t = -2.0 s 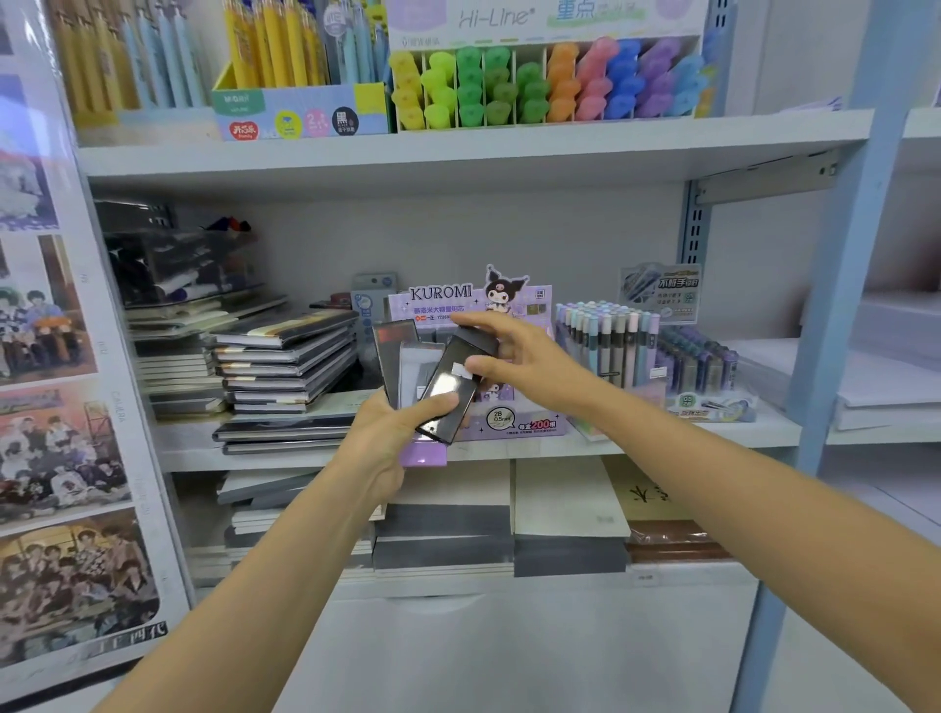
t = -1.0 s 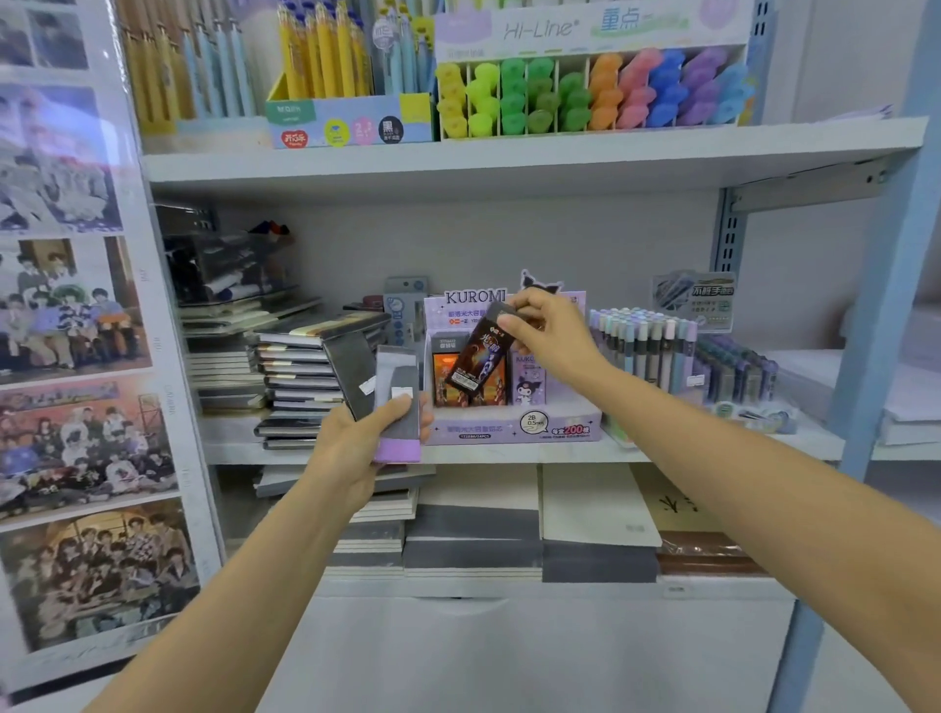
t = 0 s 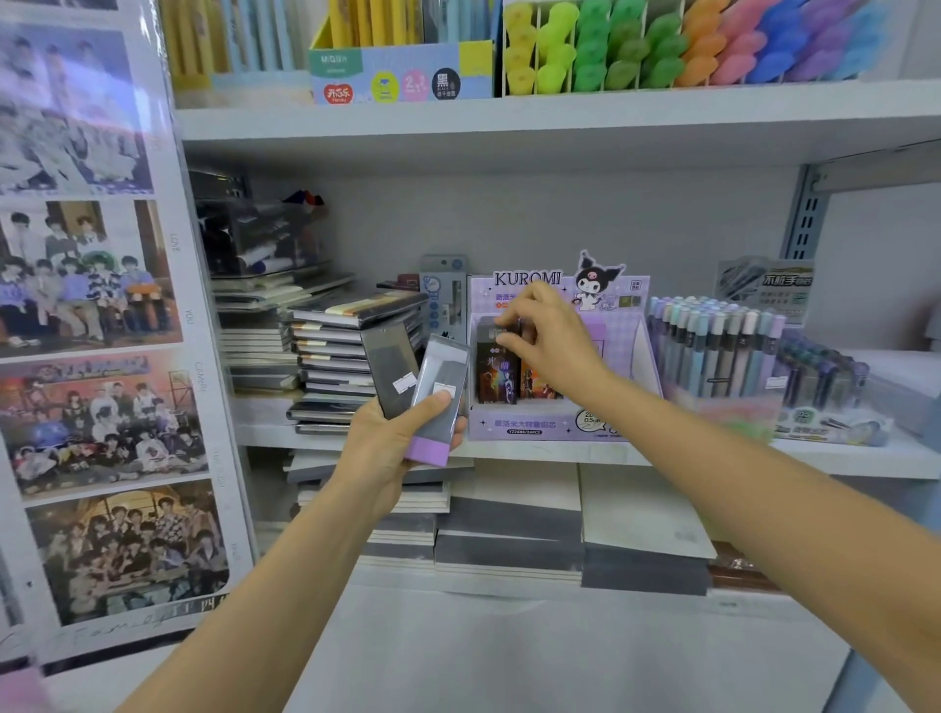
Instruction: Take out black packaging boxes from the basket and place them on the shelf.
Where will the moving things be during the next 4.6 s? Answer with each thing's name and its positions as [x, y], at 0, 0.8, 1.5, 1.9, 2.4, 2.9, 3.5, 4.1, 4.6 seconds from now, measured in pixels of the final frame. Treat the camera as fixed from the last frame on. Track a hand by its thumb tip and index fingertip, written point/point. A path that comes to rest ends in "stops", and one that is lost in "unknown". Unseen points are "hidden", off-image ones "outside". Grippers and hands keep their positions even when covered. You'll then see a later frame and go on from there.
black lead box with dark orange artwork: [498, 363] [526, 353] stops
black lead box with purple artwork: [391, 368] [568, 334] [607, 393] [579, 375] [567, 367] [556, 353] [550, 361] [592, 352] [592, 352]
purple Kuromi lead box: [438, 401] [502, 425] [458, 379] [462, 356] [457, 365] [451, 380] [463, 391] [527, 407] [555, 362]
left hand: [450, 394]/[444, 387] [515, 420]/[519, 416] [504, 372]/[485, 376] [519, 365]/[502, 356] [493, 379]/[491, 362] [482, 396]/[473, 378] [494, 407]/[485, 383] [550, 418]/[528, 382] [544, 373]/[543, 353]
right hand: [498, 337]/[499, 325] [579, 291]/[575, 280] [568, 399]/[556, 350] [566, 377]/[544, 397] [539, 318]/[536, 298] [553, 318]/[554, 304] [545, 333]/[541, 310] [550, 364]/[541, 342] [611, 384]/[594, 365]

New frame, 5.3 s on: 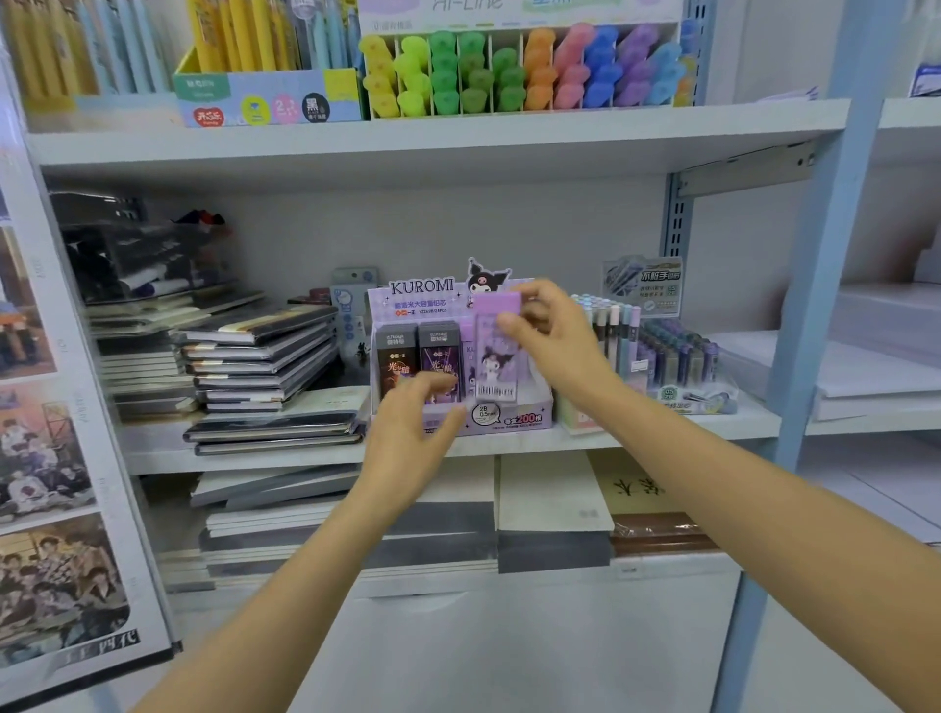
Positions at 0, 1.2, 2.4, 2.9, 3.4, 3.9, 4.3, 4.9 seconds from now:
left hand: [463, 405]/[457, 380] [456, 465]/[466, 407] outside outside outside outside outside outside
right hand: [500, 319]/[501, 303] [485, 348]/[482, 326] outside outside outside outside outside outside

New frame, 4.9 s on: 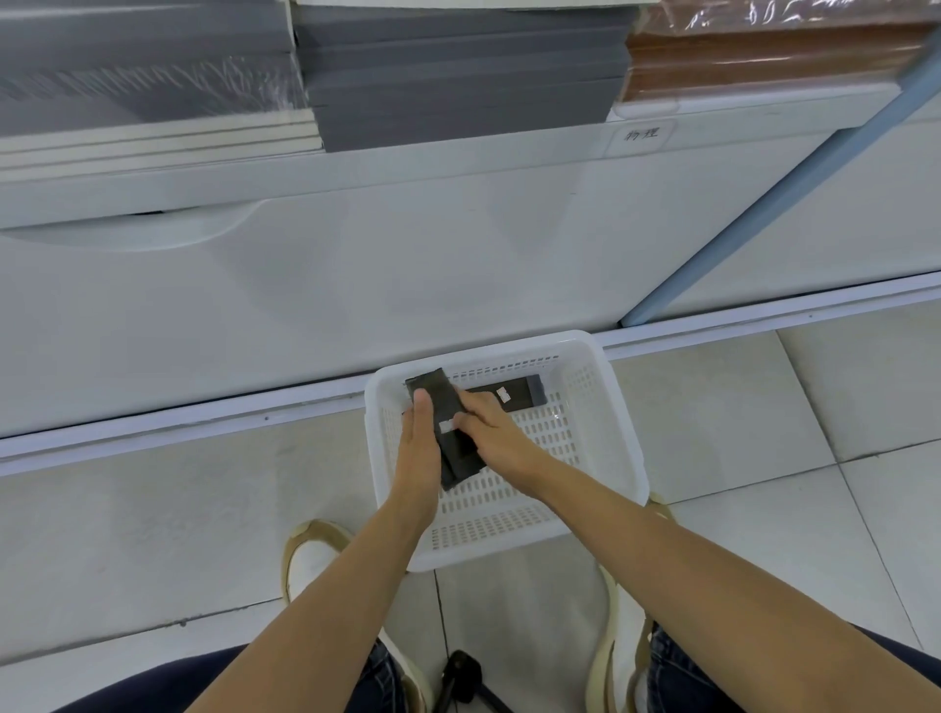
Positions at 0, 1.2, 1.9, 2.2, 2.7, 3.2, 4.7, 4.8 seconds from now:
black lead box with pink-purple artwork: [507, 394] [433, 436] [400, 384] [343, 395] hidden hidden hidden hidden
black lead box with orange artwork: [445, 426] [346, 452] [359, 430] [277, 485] hidden hidden hidden hidden
black lead box with orange artwork: hidden hidden [361, 425] [306, 412] [81, 343] hidden hidden hidden
left hand: [426, 393]/[445, 396] [358, 423]/[350, 420] [355, 372]/[382, 372] [341, 368]/[354, 352] [113, 234]/[138, 228] unknown
right hand: [455, 407]/[430, 393] [430, 460]/[451, 429] [385, 408]/[395, 367] [350, 387]/[337, 359] [285, 457]/[219, 239] unknown

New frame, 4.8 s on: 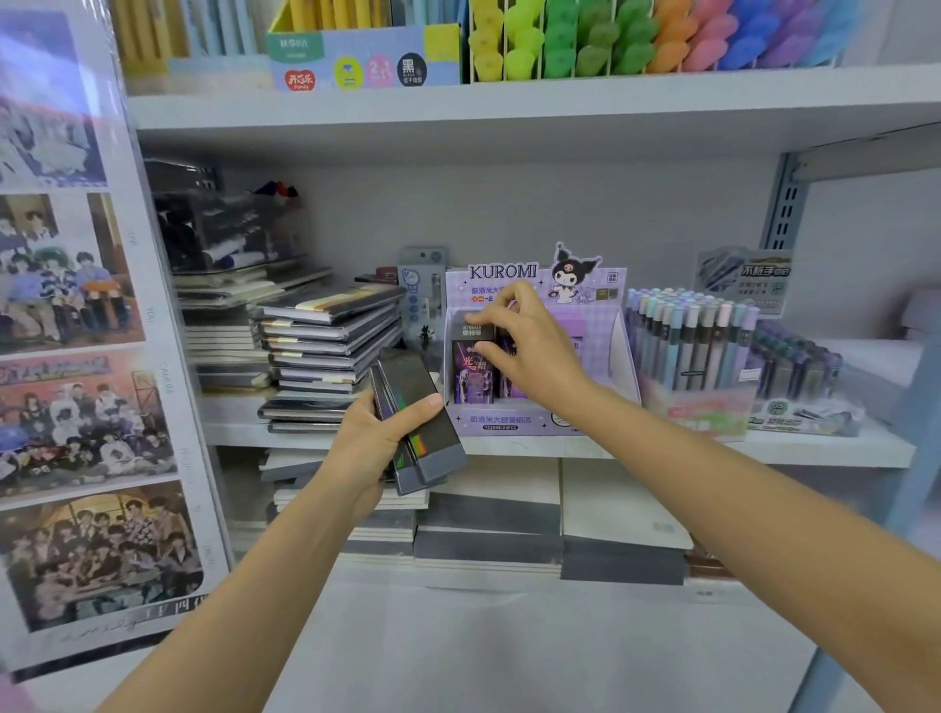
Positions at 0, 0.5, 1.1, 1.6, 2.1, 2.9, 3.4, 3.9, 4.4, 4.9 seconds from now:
black lead box with orange artwork: [425, 416] [493, 422] [564, 403] [554, 356] [529, 362] [551, 389] stops
black lead box with orange artwork: [401, 429] [454, 433] [468, 437] [455, 416] [450, 410] [488, 416] [532, 360] [483, 366] [473, 367] [482, 363]
black lead box with brown artwork: hidden hidden hidden [422, 448] [408, 425] [449, 434] [448, 416] [406, 406] [413, 408] [441, 415]
black lead box with dark artwork: hidden hidden hidden hidden hidden hidden [390, 417] [358, 414] [368, 417] [385, 413]
left hand: [441, 400]/[426, 387] [484, 382]/[475, 384] [472, 385]/[483, 403] [458, 409]/[450, 410] [453, 401]/[438, 393] [474, 391]/[472, 401] [440, 404]/[430, 402] [410, 398]/[390, 395] [418, 404]/[404, 399] [436, 402]/[419, 399]
right hand: [477, 344]/[471, 318] [491, 441]/[491, 400] [548, 392]/[537, 368] [554, 327]/[552, 318] [517, 334]/[519, 308] [503, 463]/[486, 419] [560, 336]/[548, 316] [496, 320]/[492, 326] [479, 328]/[481, 323] [496, 336]/[480, 306]

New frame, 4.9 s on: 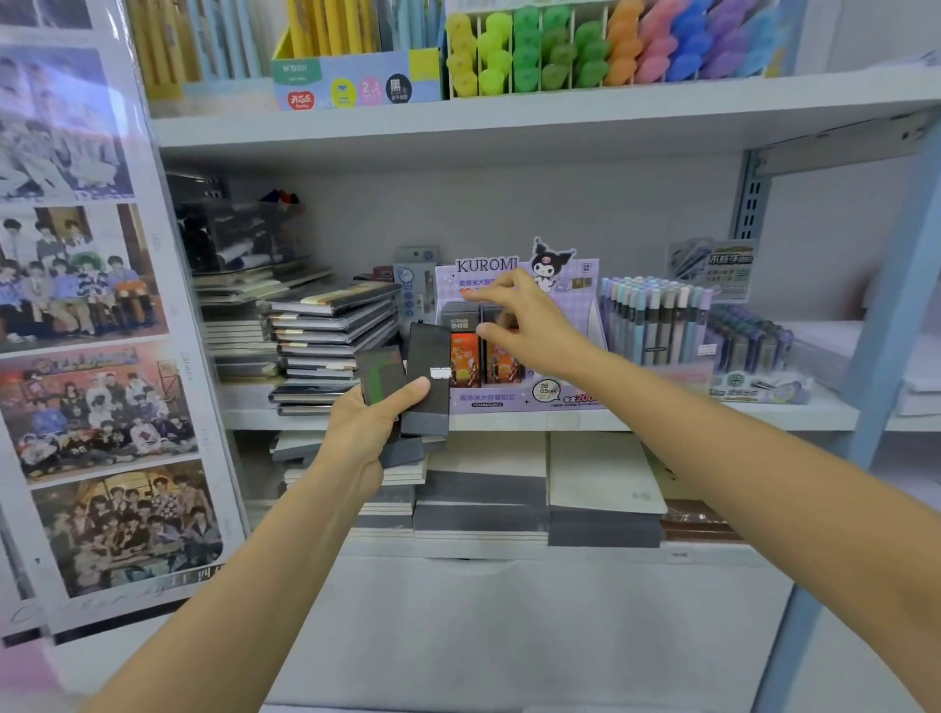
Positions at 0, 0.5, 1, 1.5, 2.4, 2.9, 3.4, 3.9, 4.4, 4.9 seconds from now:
black lead box with brown artwork: [428, 381] [482, 386] [526, 348] [525, 321] [505, 346] [507, 338] stops
black lead box with dark artwork: [382, 390] [462, 429] [452, 400] [429, 400] [444, 406] [517, 384] [569, 372] [617, 374] [634, 279] [591, 295]
left hand: [427, 380]/[412, 378] [471, 352]/[486, 376] [493, 391]/[476, 385] [452, 389]/[449, 380] [464, 401]/[458, 388] [512, 396]/[508, 398] [503, 338]/[538, 373] [592, 400]/[591, 412] [556, 442]/[563, 388] [531, 439]/[555, 392]
right hand: [480, 321]/[465, 295] [507, 393]/[497, 367] [566, 309]/[552, 312] [536, 286]/[530, 275] [501, 328]/[499, 311] [553, 340]/[549, 326] [581, 380]/[573, 360] [610, 333]/[602, 307] [643, 252]/[643, 234] [596, 264]/[594, 251]

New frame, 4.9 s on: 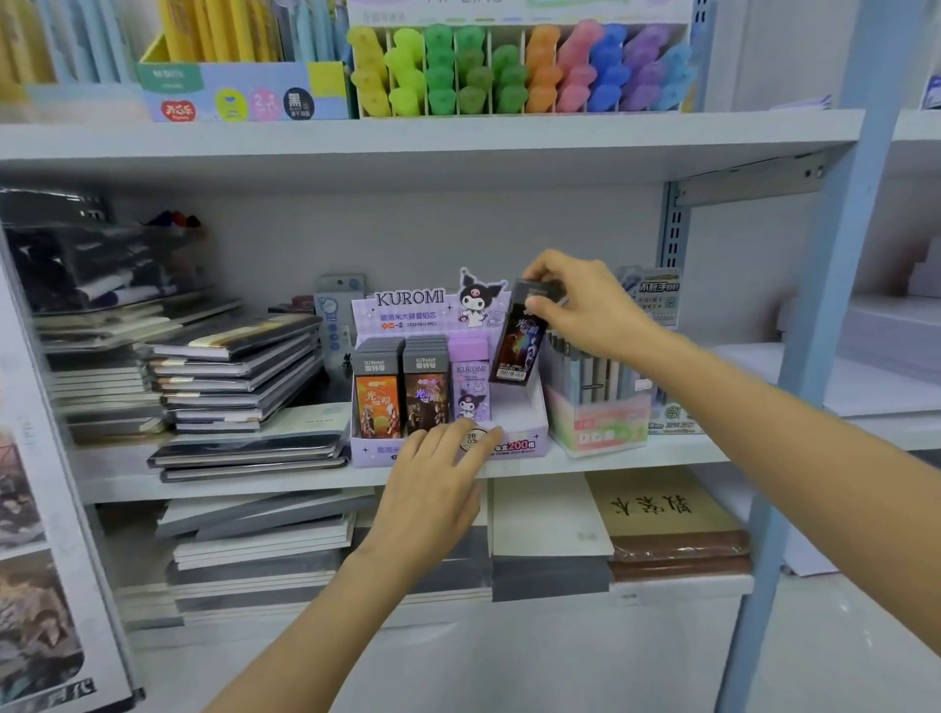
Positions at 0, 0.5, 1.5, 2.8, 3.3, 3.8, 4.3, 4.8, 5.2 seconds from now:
black lead box with dark artwork: [523, 332] [512, 366] [510, 352] [510, 352] [510, 352] [510, 352] [510, 352] hidden hidden
clear box of pastel pens: [595, 391] [595, 391] [595, 391] [587, 382] stops
left hand: [467, 491]/[492, 437] [468, 487]/[494, 431] [423, 364]/[399, 336] [466, 475]/[466, 415] [499, 470]/[501, 417] [578, 430]/[565, 362] [588, 388]/[564, 324] [592, 385]/[557, 311] [567, 392]/[536, 327]
right hand: [528, 297]/[525, 283] [510, 341]/[506, 326] [456, 368]/[443, 330] [572, 403]/[582, 344] [568, 420]/[578, 382] [636, 371]/[646, 331] [668, 344]/[646, 317] [579, 366]/[571, 290] [575, 361]/[575, 291]

